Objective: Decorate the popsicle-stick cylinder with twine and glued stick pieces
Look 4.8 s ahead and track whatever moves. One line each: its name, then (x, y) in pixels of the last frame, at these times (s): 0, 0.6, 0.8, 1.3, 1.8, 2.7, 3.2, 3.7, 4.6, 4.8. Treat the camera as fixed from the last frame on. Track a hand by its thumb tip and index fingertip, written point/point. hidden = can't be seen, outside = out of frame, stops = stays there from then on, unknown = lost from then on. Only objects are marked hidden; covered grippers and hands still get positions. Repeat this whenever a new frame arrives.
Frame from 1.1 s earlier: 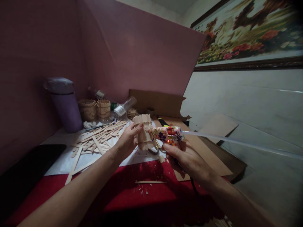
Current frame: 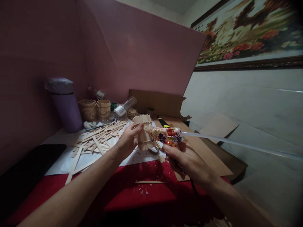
popsicle-stick cylinder: (143, 132) (144, 132) (144, 132) (144, 133) (144, 132) (144, 132) (144, 132) (144, 132) (129, 120) (124, 118)
floral hot glue gun: (170, 136) (173, 136) (173, 135) (172, 134) (172, 134) (172, 135) (172, 134) (171, 134) (187, 127) (182, 134)
left hand: (147, 123)/(147, 121) (147, 123)/(148, 122) (145, 123)/(151, 124) (144, 122)/(150, 124) (146, 123)/(150, 123) (146, 123)/(148, 124) (146, 123)/(148, 123) (146, 123)/(148, 124) (124, 113)/(129, 111) (117, 111)/(120, 108)
right hand: (163, 144)/(171, 159) (165, 144)/(172, 162) (165, 142)/(173, 162) (164, 141)/(171, 157) (163, 143)/(172, 159) (164, 143)/(171, 159) (164, 142)/(170, 158) (163, 142)/(170, 157) (181, 129)/(182, 133) (182, 136)/(181, 136)

